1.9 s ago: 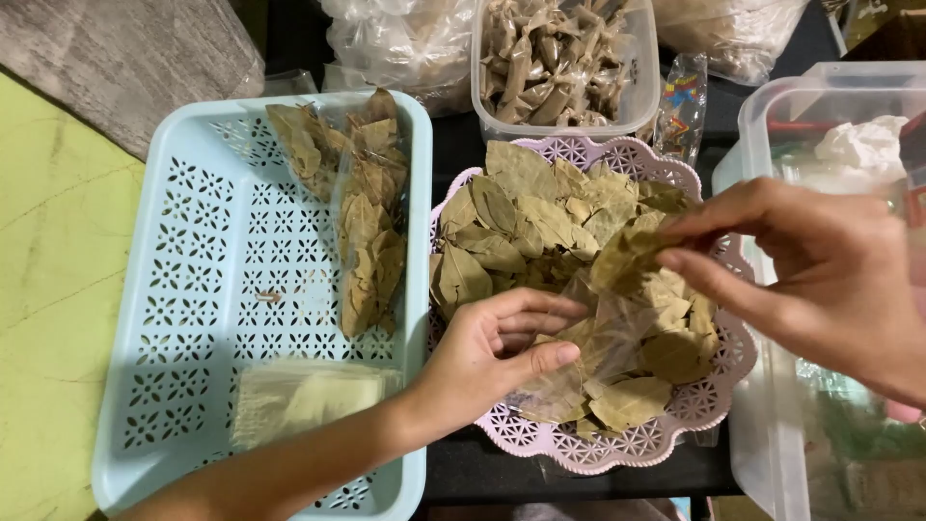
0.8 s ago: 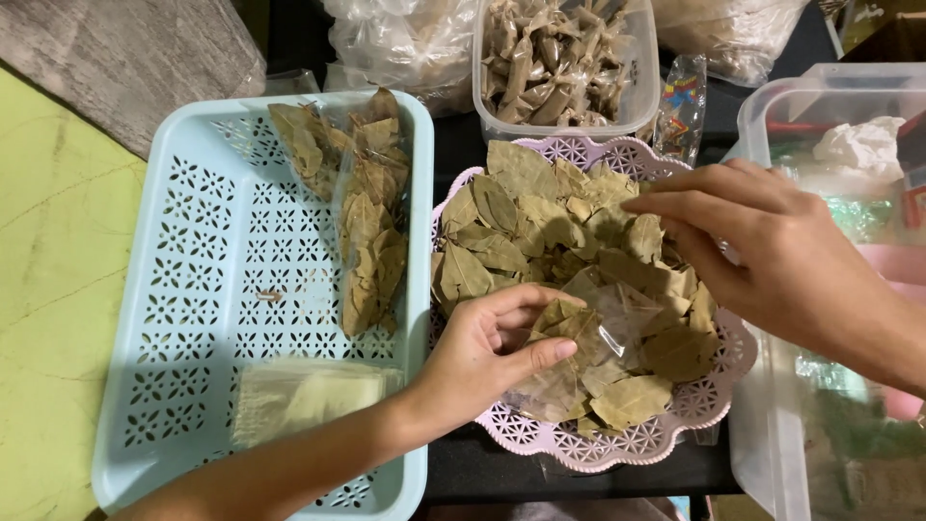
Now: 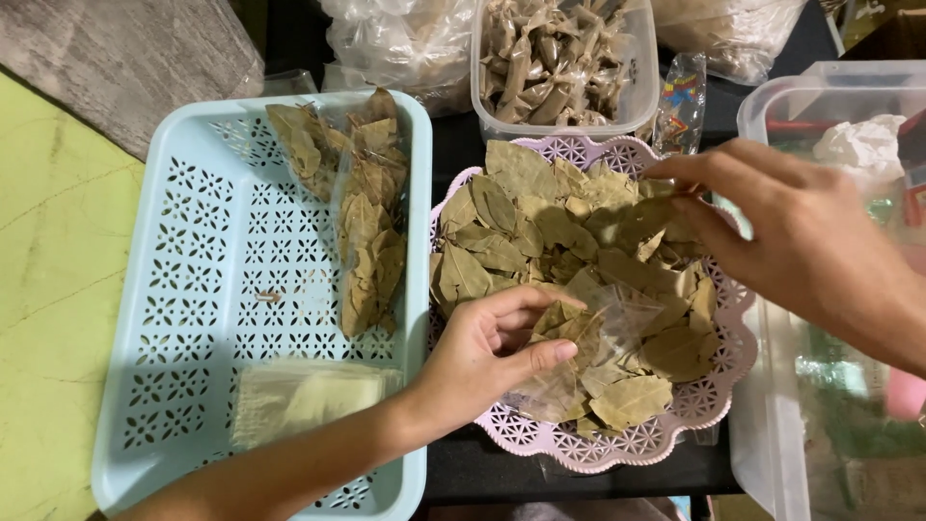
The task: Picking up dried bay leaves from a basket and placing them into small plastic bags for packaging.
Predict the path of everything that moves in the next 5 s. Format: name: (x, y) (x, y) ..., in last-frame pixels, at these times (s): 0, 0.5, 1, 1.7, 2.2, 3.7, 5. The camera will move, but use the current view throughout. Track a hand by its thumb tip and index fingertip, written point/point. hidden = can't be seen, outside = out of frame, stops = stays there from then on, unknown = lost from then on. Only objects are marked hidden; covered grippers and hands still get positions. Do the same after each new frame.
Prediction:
dried bay leaf: (641, 221) (659, 253) (604, 299) (583, 332) (583, 330) (584, 333) hidden
dried bay leaf: hidden hidden hidden hidden hidden (677, 247) (619, 279)
right hand: (672, 212)/(651, 171) (697, 229)/(685, 204) (648, 295)/(634, 278) (621, 343)/(612, 314) (698, 188)/(675, 167) (709, 230)/(723, 147) (662, 284)/(649, 248)

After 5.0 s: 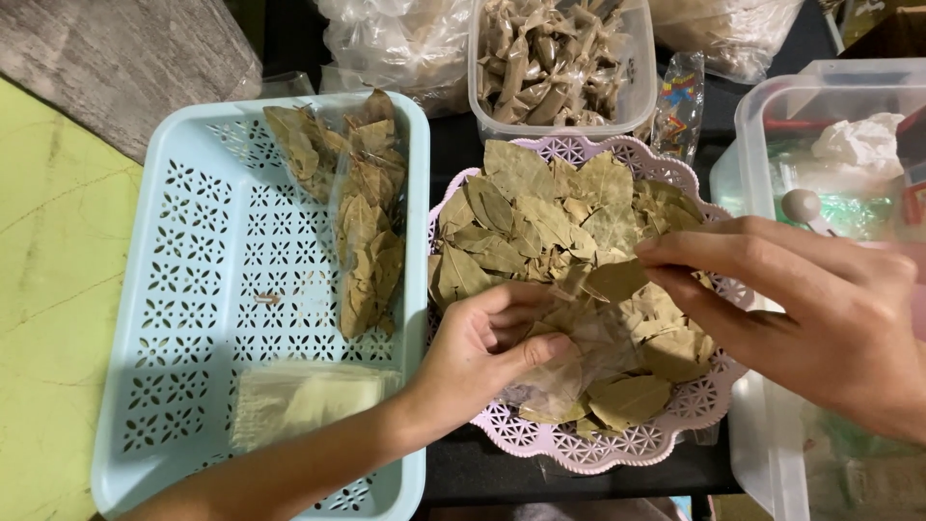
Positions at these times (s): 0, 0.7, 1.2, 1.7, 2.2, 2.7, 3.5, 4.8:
dried bay leaf: (616, 279) (590, 305) (615, 291) (609, 301) (594, 322) (590, 330) (586, 326) (581, 342)
left hand: (557, 351)/(560, 303) (557, 350)/(562, 317) (562, 359)/(566, 312) (570, 368)/(568, 309) (571, 383)/(557, 285) (571, 378)/(560, 293) (567, 360)/(565, 314) (566, 356)/(566, 301)
right hand: (659, 283)/(645, 248) (645, 308)/(617, 288) (661, 291)/(642, 269) (639, 313)/(620, 270) (640, 320)/(624, 289) (625, 342)/(617, 325) (638, 319)/(600, 286) (696, 229)/(666, 179)

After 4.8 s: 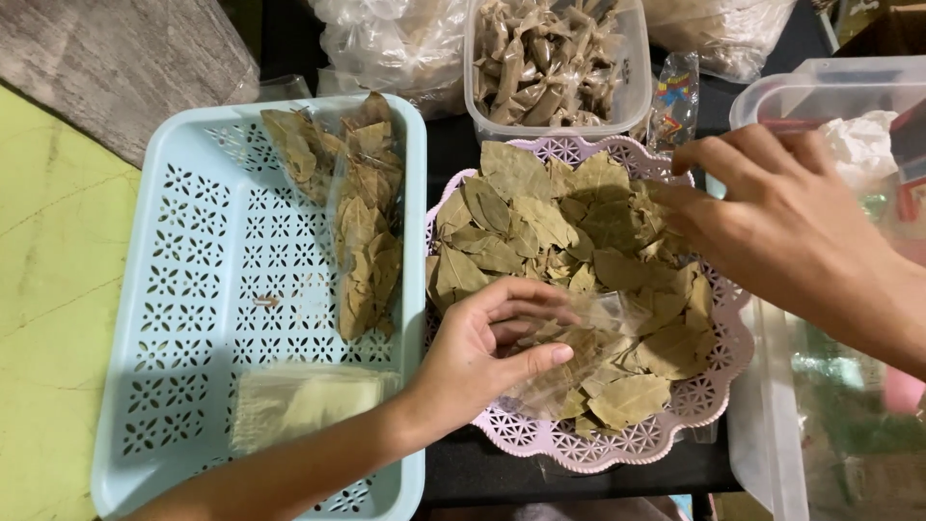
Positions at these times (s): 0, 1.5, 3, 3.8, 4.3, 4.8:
dried bay leaf: hidden (671, 190) (592, 311) (588, 311) (577, 326) (583, 328)
right hand: (692, 228)/(662, 179) (721, 157)/(702, 135) (627, 303)/(625, 290) (623, 304)/(630, 291) (604, 342)/(585, 296) (627, 291)/(602, 254)

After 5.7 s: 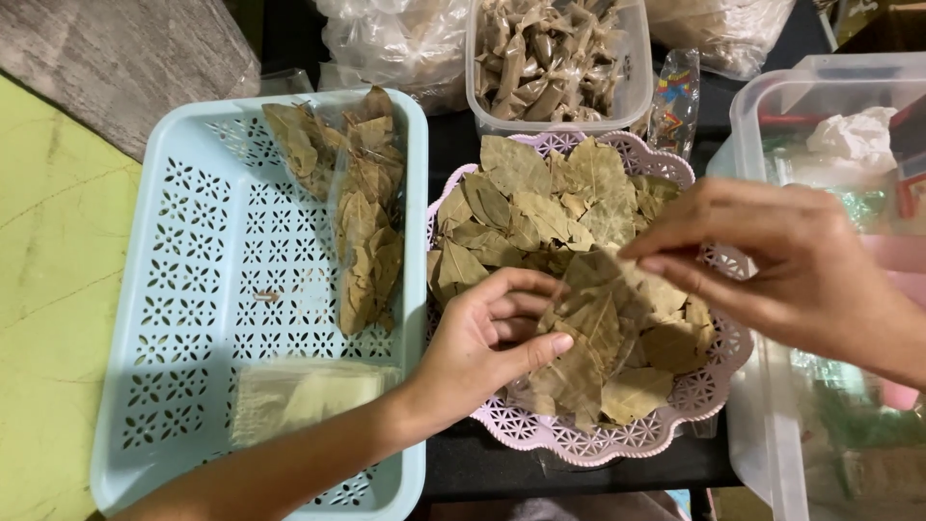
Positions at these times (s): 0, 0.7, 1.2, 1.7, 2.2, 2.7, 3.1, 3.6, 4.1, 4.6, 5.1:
small clear plastic bag: (589, 326) (594, 326) (595, 323) (587, 355) (589, 355) (584, 346) (597, 332) (595, 310) (332, 131) (297, 162) (295, 162)
left hand: (561, 346)/(559, 295) (567, 353)/(565, 292) (570, 356)/(566, 298) (576, 368)/(578, 311) (573, 364)/(573, 318) (565, 358)/(567, 315) (558, 356)/(558, 322) (555, 349)/(557, 313) (304, 147)/(281, 118) (279, 171)/(260, 149) (283, 151)/(163, 107)
right hand: (650, 271)/(630, 258) (665, 282)/(658, 270) (682, 249)/(653, 244) (636, 318)/(632, 297) (626, 312)/(632, 285) (673, 291)/(619, 270) (665, 244)/(631, 229) (632, 258)/(618, 260) (630, 271)/(612, 261) (621, 279)/(610, 265) (615, 284)/(609, 273)

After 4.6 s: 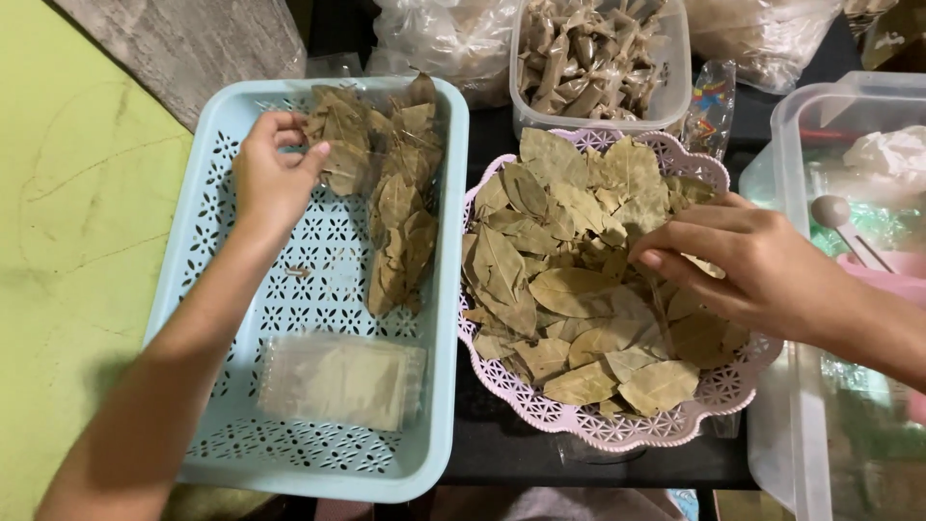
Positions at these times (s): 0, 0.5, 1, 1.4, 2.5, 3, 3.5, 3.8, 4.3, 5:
small clear plastic bag: (634, 321) (634, 321) (634, 321) (628, 321) (613, 321) (614, 322) (604, 326) (611, 312) (586, 303) (598, 309)
left hand: (324, 149)/(307, 126) (336, 125)/(235, 72) (583, 352)/(570, 266) (554, 331)/(576, 277) (595, 329)/(600, 326) (604, 353)/(602, 346) (599, 359)/(600, 344) (602, 353)/(593, 337) (582, 317)/(579, 300) (587, 329)/(589, 311)
right hand: (653, 269)/(642, 255) (646, 274)/(640, 264) (662, 265)/(640, 250) (647, 310)/(646, 292) (638, 320)/(619, 276) (662, 302)/(640, 268) (646, 352)/(644, 327) (685, 248)/(654, 246) (673, 363)/(712, 368) (683, 265)/(677, 250)

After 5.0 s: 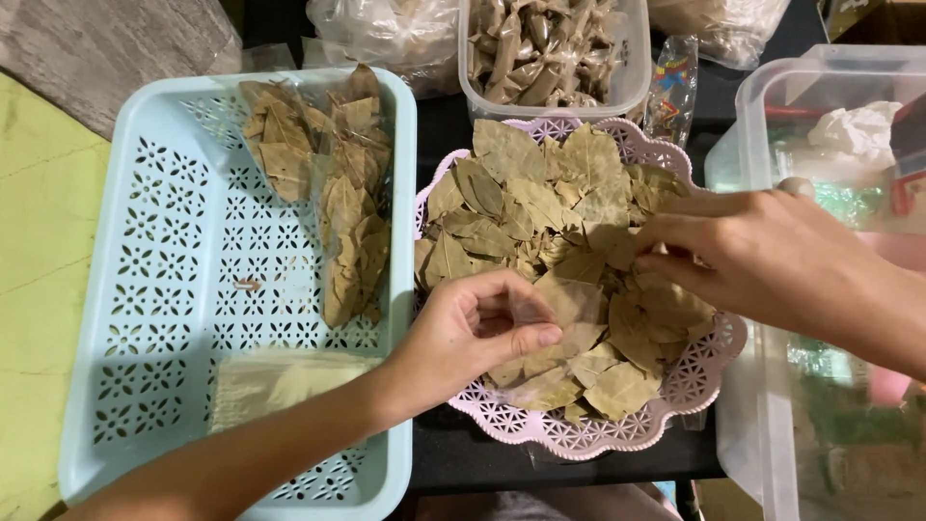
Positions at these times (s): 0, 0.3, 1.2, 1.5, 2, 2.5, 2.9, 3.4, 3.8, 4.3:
long dried bay leaf: hidden hidden (622, 219) (635, 193) (617, 239) (650, 215) (628, 252) (620, 267) (633, 253) (657, 230)
left hand: (549, 341)/(551, 322) (548, 340)/(551, 319) (549, 343)/(550, 326) (550, 346)/(554, 327) (553, 353)/(557, 334) stops
right hand: (649, 262)/(643, 246) (638, 329)/(603, 268) (645, 225)/(640, 216) (658, 214)/(661, 195) (647, 249)/(616, 158) (671, 233)/(706, 127) (650, 261)/(700, 163) (640, 275)/(675, 185) (668, 261)/(703, 171) (683, 253)/(744, 134)

